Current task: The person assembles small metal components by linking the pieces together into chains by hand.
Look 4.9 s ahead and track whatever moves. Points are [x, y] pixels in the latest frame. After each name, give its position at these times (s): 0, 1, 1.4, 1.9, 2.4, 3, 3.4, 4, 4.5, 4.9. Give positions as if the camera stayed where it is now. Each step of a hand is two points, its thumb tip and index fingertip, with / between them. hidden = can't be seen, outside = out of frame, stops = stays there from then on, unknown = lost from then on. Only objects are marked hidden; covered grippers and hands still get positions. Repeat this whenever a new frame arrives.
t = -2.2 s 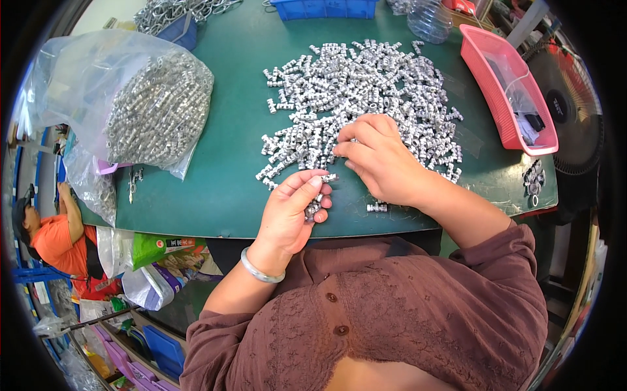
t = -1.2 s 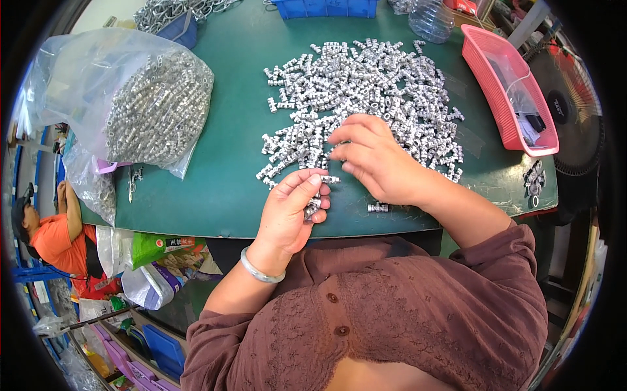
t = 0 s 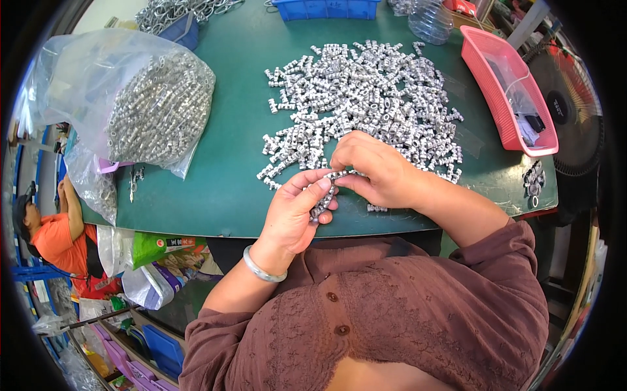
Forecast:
handful of small silver metal parts: [322, 199] [309, 201] [322, 204] [315, 201] [308, 198] [318, 201] [306, 198] [314, 206] [317, 201] [308, 197]
left hand: [325, 179]/[329, 175] [297, 171]/[311, 175] [326, 178]/[330, 180] [320, 185]/[320, 173] [291, 175]/[310, 171] [317, 177]/[323, 173] [291, 172]/[308, 172] [316, 179]/[320, 173] [319, 175]/[322, 172] [302, 171]/[313, 173]
right hand: [342, 183]/[336, 167] [350, 179]/[345, 167] [347, 187]/[342, 176] [364, 183]/[361, 173] [352, 182]/[345, 166] [356, 172]/[352, 147] [360, 168]/[355, 157] [351, 170]/[350, 163] [354, 150]/[347, 136] [355, 165]/[344, 151]

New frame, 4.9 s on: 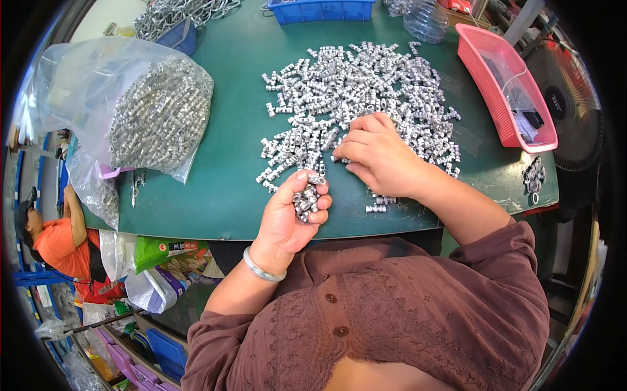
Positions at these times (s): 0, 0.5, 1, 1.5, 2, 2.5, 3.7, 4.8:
left hand: [300, 174]/[311, 175] [291, 175]/[304, 174] [315, 177]/[317, 172] [303, 178]/[307, 174] [294, 181]/[303, 173] [304, 176]/[309, 172] [299, 175]/[316, 170] [309, 173]/[314, 167]
right hand: [353, 167]/[342, 153] [349, 165]/[346, 151] [342, 173]/[336, 158] [344, 159]/[343, 151] [339, 167]/[338, 157] [334, 172]/[328, 162] [342, 178]/[335, 166] [340, 189]/[330, 165]

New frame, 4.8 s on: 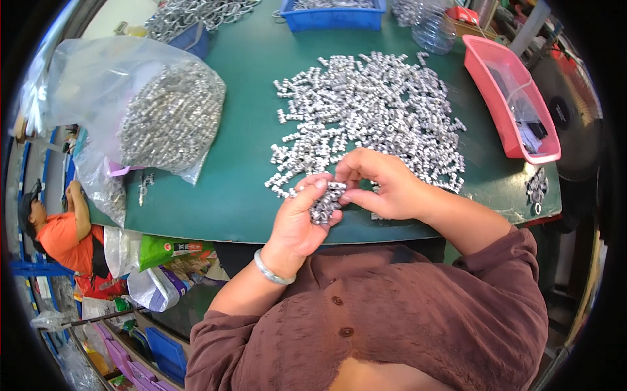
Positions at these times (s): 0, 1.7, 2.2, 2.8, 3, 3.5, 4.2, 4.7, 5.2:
handful of small silver metal parts: hidden hidden hidden [319, 182] [319, 183] [299, 187] [311, 197] [304, 202] [312, 214]
left hand: [320, 181]/[325, 175] [72, 78]/[73, 103] [101, 119]/[96, 97] [320, 192]/[315, 181] [313, 190]/[315, 183] [285, 192]/[298, 176] [306, 190]/[312, 183] [295, 189]/[305, 186] [313, 184]/[324, 187]
right hand: [350, 197]/[341, 174] [364, 163]/[356, 147] [362, 163]/[354, 151] [333, 181]/[329, 173] [334, 183]/[328, 172] [335, 186]/[334, 177] [342, 173]/[335, 156] [337, 174]/[336, 161] [327, 188]/[325, 179]

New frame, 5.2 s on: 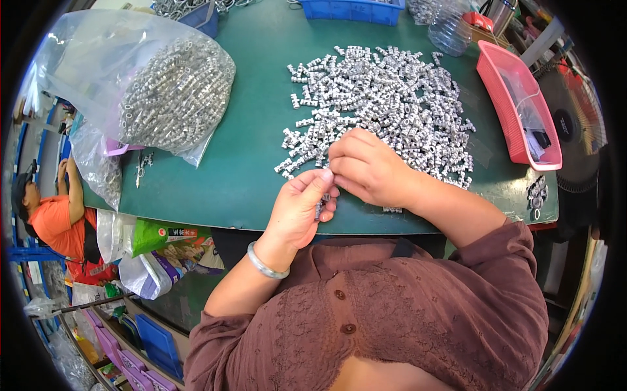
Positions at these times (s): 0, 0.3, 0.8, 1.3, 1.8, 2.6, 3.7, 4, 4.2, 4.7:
handful of small silver metal parts: [321, 201] [323, 179] [307, 197] [315, 201] [315, 204] [315, 205] [309, 187] [310, 188] [317, 192] [325, 197]
left hand: [324, 170]/[334, 174] [319, 174]/[327, 169] [305, 183]/[314, 169] [316, 172]/[323, 175] [315, 174]/[328, 182] [317, 175]/[325, 175] [332, 181]/[321, 172] [332, 183]/[320, 174] [322, 184]/[316, 172] [330, 172]/[328, 170]
right hand: [338, 175]/[337, 165] [341, 166]/[331, 154] [343, 173]/[337, 164] [335, 185]/[327, 160] [355, 157]/[349, 143] [354, 160]/[344, 142] [349, 171]/[334, 144] [349, 170]/[334, 144] [350, 170]/[339, 153] [342, 180]/[325, 149]

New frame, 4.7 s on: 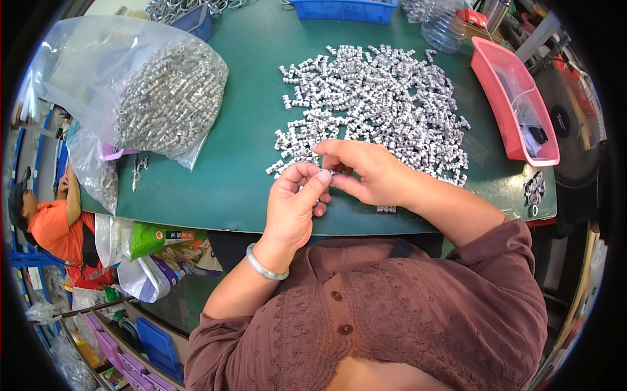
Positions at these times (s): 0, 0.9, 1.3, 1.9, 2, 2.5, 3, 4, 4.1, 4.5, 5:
handful of small silver metal parts: [317, 198] [293, 197] [299, 203] [302, 205] [303, 205] [307, 204] [302, 201] [308, 201] [307, 202] [300, 198] [313, 205]
left hand: [322, 173]/[320, 171] [278, 164]/[294, 169] [294, 167]/[306, 174] [301, 167]/[311, 171] [302, 167]/[311, 171] [310, 171]/[315, 170] [299, 172]/[310, 169] [308, 173]/[314, 169] [307, 174]/[313, 169] [295, 172]/[306, 170] [319, 180]/[323, 173]
right hand: [334, 181]/[316, 150] [333, 158]/[326, 148] [333, 159]/[332, 154] [337, 165]/[337, 159] [338, 165]/[339, 159] [334, 175]/[329, 157] [342, 153]/[341, 150] [346, 176]/[341, 159] [361, 171]/[354, 158] [351, 175]/[348, 164] [345, 163]/[335, 141]

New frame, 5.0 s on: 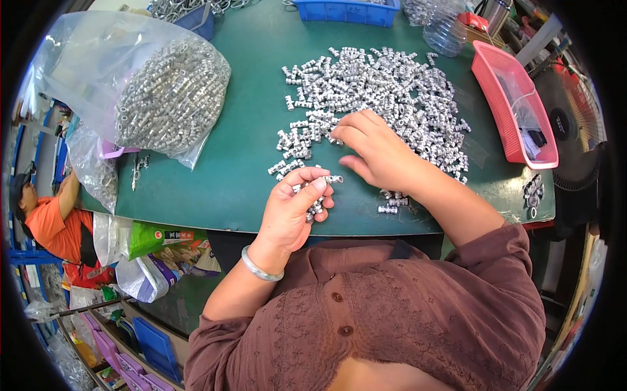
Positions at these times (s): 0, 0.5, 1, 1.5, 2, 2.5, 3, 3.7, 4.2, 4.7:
handful of small silver metal parts: [315, 205] [304, 201] [314, 200] [307, 198] [314, 199] [309, 195] [302, 193] [310, 197] stops
left hand: [321, 180]/[325, 174] [300, 176]/[311, 168] [313, 170]/[319, 170] [300, 170]/[310, 171] [309, 167]/[319, 168] [306, 168]/[313, 169] [286, 166]/[307, 172] [308, 169]/[314, 164] [303, 170]/[309, 167] [295, 166]/[311, 163]
right hand: [346, 164]/[337, 142] [346, 163]/[329, 141] [340, 174]/[316, 144] [344, 167]/[326, 154] [342, 176]/[317, 145] [352, 163]/[343, 144] [353, 156]/[351, 150] [337, 170]/[330, 145] [345, 149]/[344, 142] [340, 158]/[334, 151]

